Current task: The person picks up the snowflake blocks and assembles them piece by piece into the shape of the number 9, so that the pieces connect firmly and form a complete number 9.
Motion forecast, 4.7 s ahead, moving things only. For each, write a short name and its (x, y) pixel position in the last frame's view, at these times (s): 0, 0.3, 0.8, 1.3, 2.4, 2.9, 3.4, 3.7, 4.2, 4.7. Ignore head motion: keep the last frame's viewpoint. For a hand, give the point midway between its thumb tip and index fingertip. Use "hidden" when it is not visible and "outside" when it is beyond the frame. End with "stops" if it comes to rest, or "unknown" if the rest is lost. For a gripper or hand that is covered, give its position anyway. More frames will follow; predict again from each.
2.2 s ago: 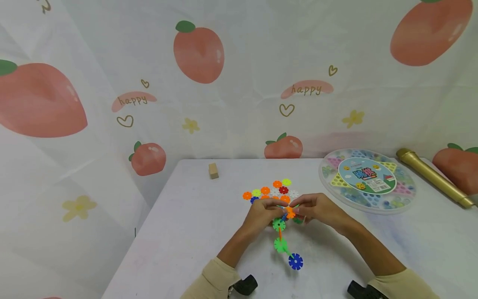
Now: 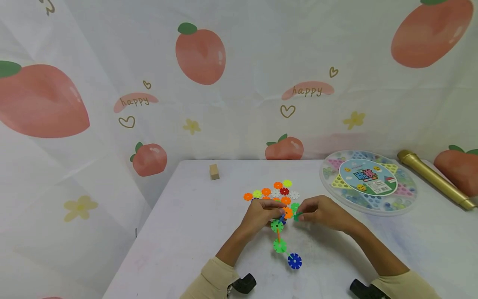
multicolored snowflake block chain: (279, 238) (280, 238) (282, 238) (283, 239) (284, 242) (286, 240) (283, 244) (280, 241) (272, 234) (267, 232)
dark green snowflake block: (297, 216) (297, 212) (295, 212) (294, 211) (295, 214) (296, 211) (293, 211) (290, 211) (279, 204) (275, 202)
left hand: (284, 210) (284, 211) (285, 211) (285, 210) (287, 214) (287, 211) (291, 213) (288, 212) (277, 205) (273, 204)
right hand: (296, 220) (296, 215) (295, 215) (295, 216) (295, 218) (298, 213) (293, 216) (292, 214) (287, 216) (280, 220)

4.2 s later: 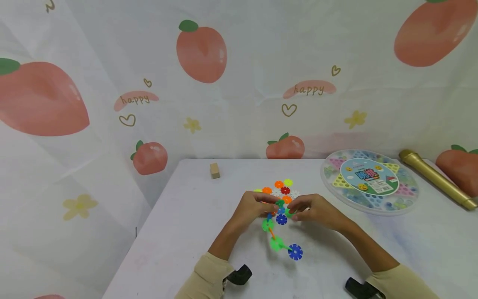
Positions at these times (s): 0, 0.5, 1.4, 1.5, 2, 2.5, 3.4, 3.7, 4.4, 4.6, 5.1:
dark blue snowflake block: (282, 219) (282, 219) (288, 220) (289, 221) (296, 216) (294, 211) (292, 205) stops
right hand: (288, 215) (280, 219) (282, 225) (285, 225) (292, 216) (291, 209) (291, 203) stops

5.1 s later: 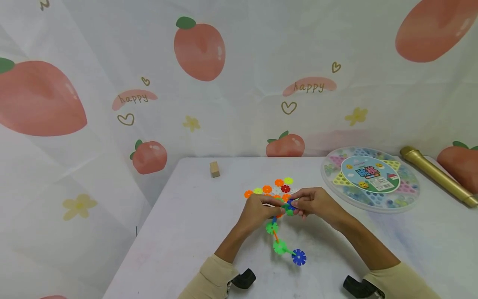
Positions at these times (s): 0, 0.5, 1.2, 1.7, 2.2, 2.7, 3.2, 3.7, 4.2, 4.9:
dark green snowflake block: (287, 207) (286, 210) (278, 213) (275, 211) (276, 213) stops
dark blue snowflake block: (291, 204) (292, 204) (283, 207) stops
light green snowflake block: (290, 212) (290, 212) (290, 212) (290, 212) (296, 216) (299, 219) (296, 211) (294, 208) stops
right hand: (290, 203) (292, 201) (289, 203) (286, 209) (290, 217) (294, 223) (296, 213) (295, 209) (292, 208) (291, 210)

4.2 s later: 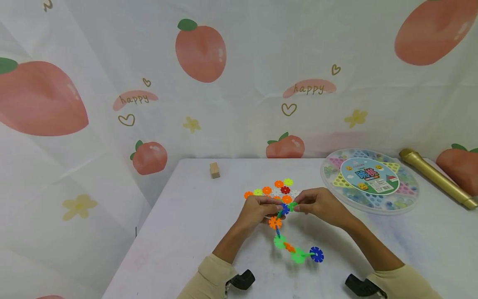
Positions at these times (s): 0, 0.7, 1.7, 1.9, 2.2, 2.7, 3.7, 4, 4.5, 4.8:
dark blue snowflake block: (285, 209) (284, 210) (284, 218) (282, 218) (279, 216) (278, 216) (279, 217) (279, 217) (280, 217) hidden

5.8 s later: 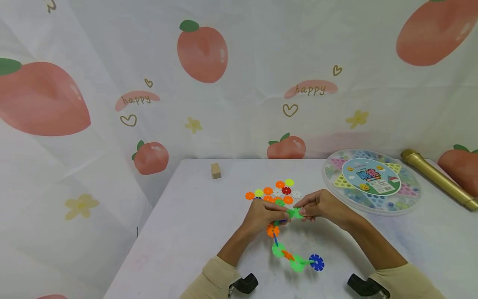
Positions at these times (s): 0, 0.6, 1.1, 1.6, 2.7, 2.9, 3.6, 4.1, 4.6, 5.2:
multicolored snowflake block chain: (279, 249) (278, 248) (279, 250) (279, 248) (289, 248) (291, 249) (282, 246) stops
dark green snowflake block: (277, 223) (277, 222) (277, 224) (277, 221) (285, 238) (286, 239) (278, 235) stops
light green snowflake block: (291, 213) (290, 212) (290, 214) (289, 210) (286, 221) (286, 222) (279, 218) stops
light green snowflake block: (297, 213) (297, 213) (297, 214) (295, 211) (291, 214) (290, 214) (284, 211) stops
left hand: (289, 215) (288, 214) (289, 215) (288, 213) (288, 211) (287, 212) (280, 209) stops
right hand: (296, 212) (296, 211) (296, 212) (295, 208) (293, 211) (296, 207) (295, 196) (293, 195) (293, 198) (298, 205)

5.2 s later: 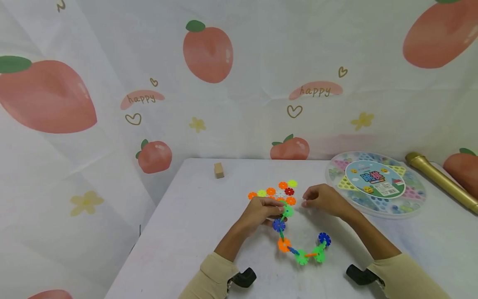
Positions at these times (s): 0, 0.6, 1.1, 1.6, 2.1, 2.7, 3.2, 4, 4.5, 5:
multicolored snowflake block chain: (286, 247) (286, 245) (287, 245) (288, 244) (287, 242) (287, 246) (285, 248) (268, 241) stops
dark green snowflake block: (282, 236) (282, 235) (282, 235) (283, 233) (281, 232) (283, 235) (280, 238) (262, 230) stops
dark blue snowflake block: (279, 225) (278, 225) (279, 225) (279, 224) (278, 223) (279, 225) (277, 228) (262, 221) stops
light green snowflake block: (288, 212) (287, 211) (288, 211) (288, 210) (287, 209) (289, 212) (286, 216) (266, 215) stops
white snowflake block: (302, 202) (300, 205) (300, 206) (297, 207) (296, 207) (296, 210) (295, 211) (280, 205) stops
right hand: (301, 206) (298, 207) (297, 207) (295, 209) (295, 211) (295, 214) (293, 214) (286, 209) (281, 207) (280, 207)

